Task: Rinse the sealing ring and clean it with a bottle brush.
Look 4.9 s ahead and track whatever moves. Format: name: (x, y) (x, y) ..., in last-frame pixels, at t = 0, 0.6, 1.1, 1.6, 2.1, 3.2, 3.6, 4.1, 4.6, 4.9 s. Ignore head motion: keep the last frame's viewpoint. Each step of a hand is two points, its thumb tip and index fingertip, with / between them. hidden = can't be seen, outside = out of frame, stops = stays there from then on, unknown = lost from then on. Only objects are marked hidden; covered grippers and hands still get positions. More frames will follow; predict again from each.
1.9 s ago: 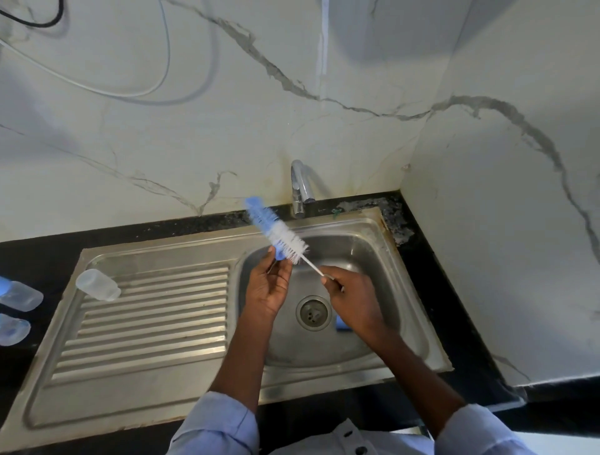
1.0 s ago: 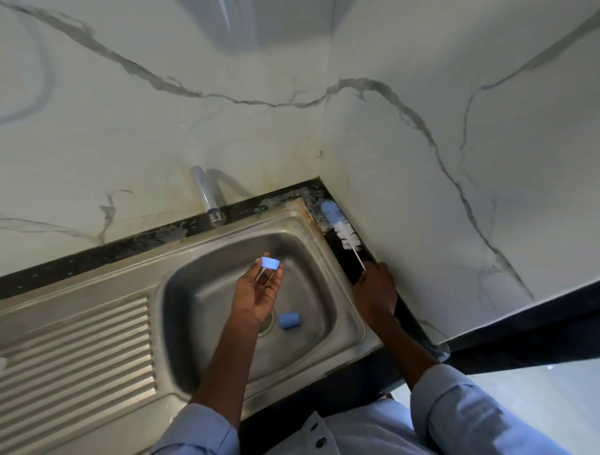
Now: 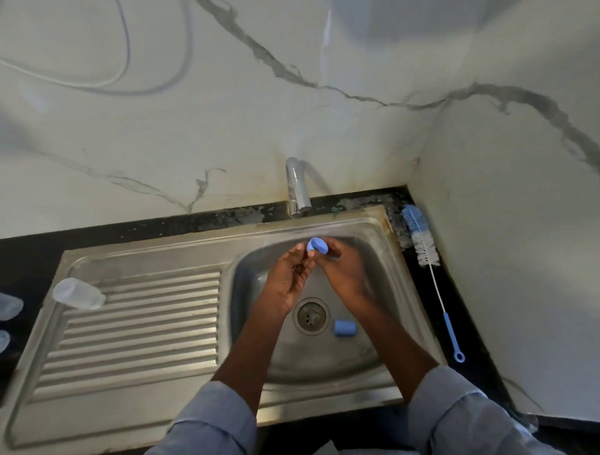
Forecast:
blue sealing ring: (317, 246) (305, 226) (310, 245) (301, 238) (301, 226) (301, 213) (306, 230) (315, 240) (291, 269) (252, 289)
left hand: (306, 251)/(310, 247) (283, 212)/(288, 219) (281, 212)/(288, 221) (282, 210)/(289, 222) (281, 210)/(286, 224) (275, 214)/(281, 221) (277, 213)/(284, 217) (285, 229)/(290, 220) (247, 285)/(250, 277) (199, 321)/(188, 299)
right hand: (310, 254)/(314, 246) (300, 234)/(305, 222) (315, 239)/(309, 241) (299, 232)/(299, 231) (301, 222)/(296, 222) (302, 216)/(295, 215) (297, 238)/(300, 230) (303, 243)/(317, 229) (281, 282)/(290, 263) (236, 302)/(243, 288)

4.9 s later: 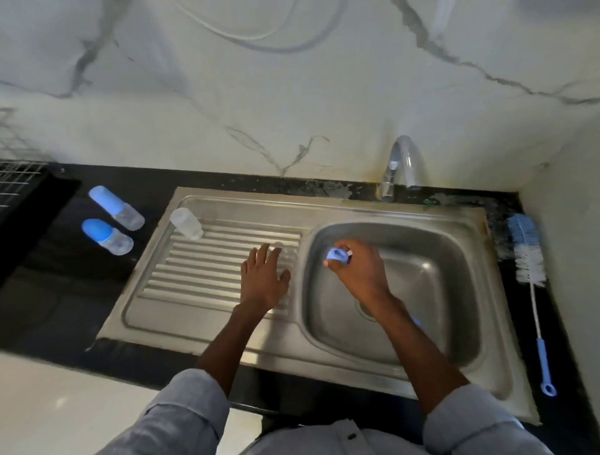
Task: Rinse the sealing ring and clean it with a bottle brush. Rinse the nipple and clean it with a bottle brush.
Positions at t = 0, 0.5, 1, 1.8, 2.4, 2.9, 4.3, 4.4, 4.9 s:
blue sealing ring: (337, 255) (226, 241) (213, 235) stops
clear bottle nipple: hidden hidden hidden hidden hidden hidden (399, 245) (399, 236) (406, 208)
left hand: (281, 272)/(274, 251) (200, 269)/(194, 259) (203, 267)/(195, 258) (213, 271)/(215, 260) (340, 300)/(347, 290) (334, 297)/(335, 292) (360, 231)/(363, 229) (369, 216)/(369, 215) (381, 189)/(380, 198)
right hand: (322, 262)/(330, 251) (224, 251)/(225, 234) (211, 245)/(209, 231) (251, 256)/(252, 240) (383, 305)/(380, 300) (379, 307)/(378, 303) (396, 249)/(398, 249) (397, 238)/(402, 233) (402, 212)/(405, 200)

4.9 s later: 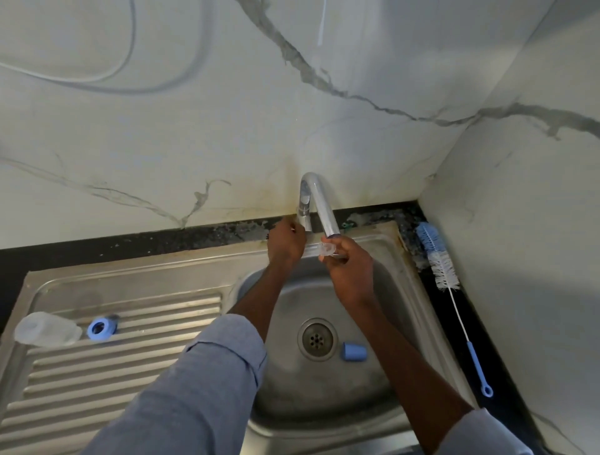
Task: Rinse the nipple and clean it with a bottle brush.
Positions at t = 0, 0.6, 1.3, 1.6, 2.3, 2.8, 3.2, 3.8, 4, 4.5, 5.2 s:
blue and white bottle brush: (444, 275) (444, 275) (444, 275) (444, 275) (444, 275) (444, 275) (446, 274) (365, 279) (334, 296) (303, 312) (303, 311)
clear bottle nipple: (327, 249) (322, 245) (335, 254) (341, 251) (355, 272) (364, 291) (387, 292) (302, 283) (262, 279) (229, 297) (228, 300)
left hand: (297, 226)/(298, 235) (292, 234)/(300, 237) (304, 232)/(307, 230) (303, 241)/(309, 222) (311, 269)/(316, 271) (358, 287)/(362, 286) (383, 292)/(382, 286) (299, 280)/(307, 283) (258, 272)/(268, 282) (229, 289)/(236, 299) (224, 291)/(232, 300)
right hand: (324, 254)/(324, 240) (323, 243)/(317, 244) (329, 262)/(330, 248) (336, 257)/(343, 243) (352, 281)/(358, 264) (389, 298)/(388, 290) (462, 323)/(468, 311) (416, 328)/(406, 313) (391, 338)/(383, 324) (360, 349)/(348, 340) (361, 343)/(348, 334)

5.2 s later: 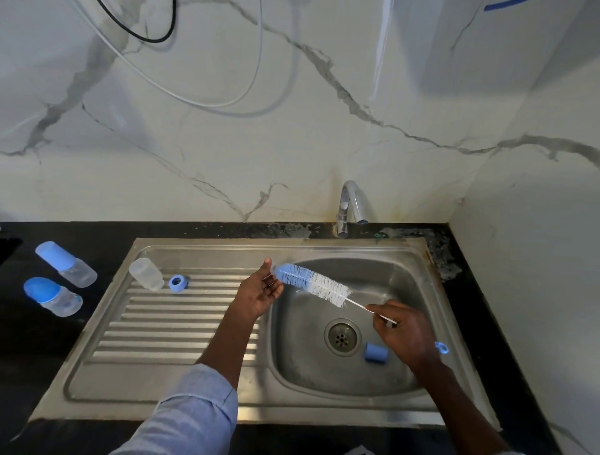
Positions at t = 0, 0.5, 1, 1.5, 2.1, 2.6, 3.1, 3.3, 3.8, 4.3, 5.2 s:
blue and white bottle brush: (332, 292) (332, 291) (337, 283) (339, 284) (342, 284) (342, 288) (341, 288) (340, 288) (347, 271) (310, 270) (320, 268)
clear bottle nipple: (274, 269) (277, 271) (287, 262) (286, 264) (288, 262) (289, 264) (290, 268) (287, 262) (286, 269) (291, 271) (305, 275)
left hand: (272, 261)/(277, 271) (278, 266)/(280, 272) (289, 259)/(288, 262) (286, 256)/(288, 258) (290, 263)/(290, 263) (292, 259)/(294, 264) (292, 261)/(294, 264) (287, 257)/(288, 257) (280, 268)/(289, 269) (292, 272)/(298, 272) (309, 280)/(311, 274)
right hand: (377, 318)/(367, 306) (378, 316)/(367, 304) (378, 309)/(371, 299) (380, 310)/(375, 301) (381, 310)/(376, 297) (381, 313)/(377, 295) (379, 314)/(375, 306) (378, 318)/(373, 315) (387, 312)/(376, 301) (351, 306)/(340, 292) (356, 306)/(346, 292)

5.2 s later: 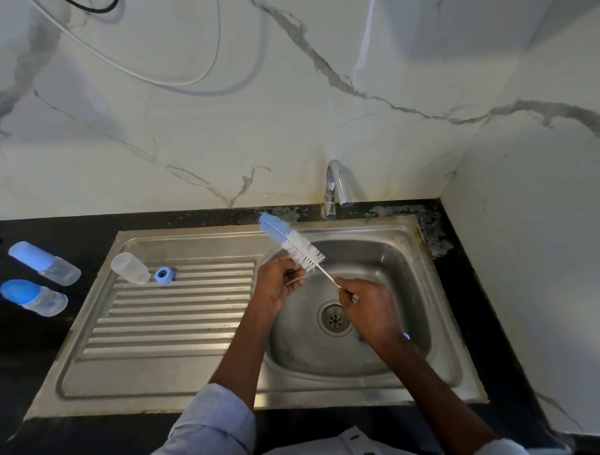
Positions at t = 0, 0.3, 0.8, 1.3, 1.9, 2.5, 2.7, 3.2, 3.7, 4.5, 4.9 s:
blue and white bottle brush: (307, 253) (305, 257) (312, 254) (315, 253) (318, 246) (315, 249) (305, 251) (320, 250) (444, 254) (457, 265) (457, 265)
clear bottle nipple: (292, 262) (287, 258) (295, 255) (299, 257) (308, 256) (302, 255) (292, 255) (307, 253) (359, 262) (375, 271) (361, 245)
left hand: (296, 266)/(298, 260) (290, 263)/(292, 256) (295, 259)/(292, 256) (302, 265)/(302, 259) (314, 261)/(325, 256) (298, 249)/(304, 250) (296, 255)/(299, 250) (307, 256)/(309, 250) (357, 263)/(358, 256) (373, 273)/(369, 268) (343, 260)/(354, 248)
right hand: (343, 291)/(333, 277) (346, 294)/(335, 279) (351, 290)/(343, 277) (352, 291)/(343, 279) (353, 287)/(343, 272) (350, 288)/(340, 275) (348, 289)/(338, 276) (359, 292)/(350, 283) (464, 302)/(454, 295) (418, 284)/(418, 276) (359, 248)/(360, 243)

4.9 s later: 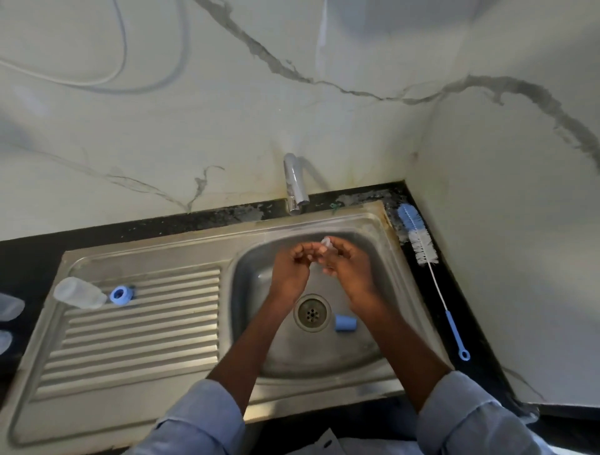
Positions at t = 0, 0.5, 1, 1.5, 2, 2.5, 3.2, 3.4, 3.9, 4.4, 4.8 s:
clear bottle nipple: (325, 243) (302, 221) (296, 222) (299, 215) (304, 220) (301, 224) (309, 265) (295, 266) (271, 293) (223, 310) (154, 306)
left hand: (308, 261)/(318, 247) (294, 198)/(289, 202) (281, 204)/(291, 227) (282, 205)/(291, 228) (281, 204)/(290, 225) (281, 205)/(285, 224) (262, 278)/(265, 266) (238, 301)/(241, 288) (181, 337)/(183, 318) (133, 360)/(132, 345) (114, 348)/(101, 332)
right hand: (323, 247)/(324, 240) (308, 219)/(299, 221) (304, 217)/(289, 220) (300, 219)/(297, 215) (299, 224)/(300, 218) (297, 229)/(303, 219) (304, 260)/(307, 253) (294, 266)/(295, 258) (269, 292)/(267, 282) (218, 316)/(220, 306) (152, 312)/(146, 296)

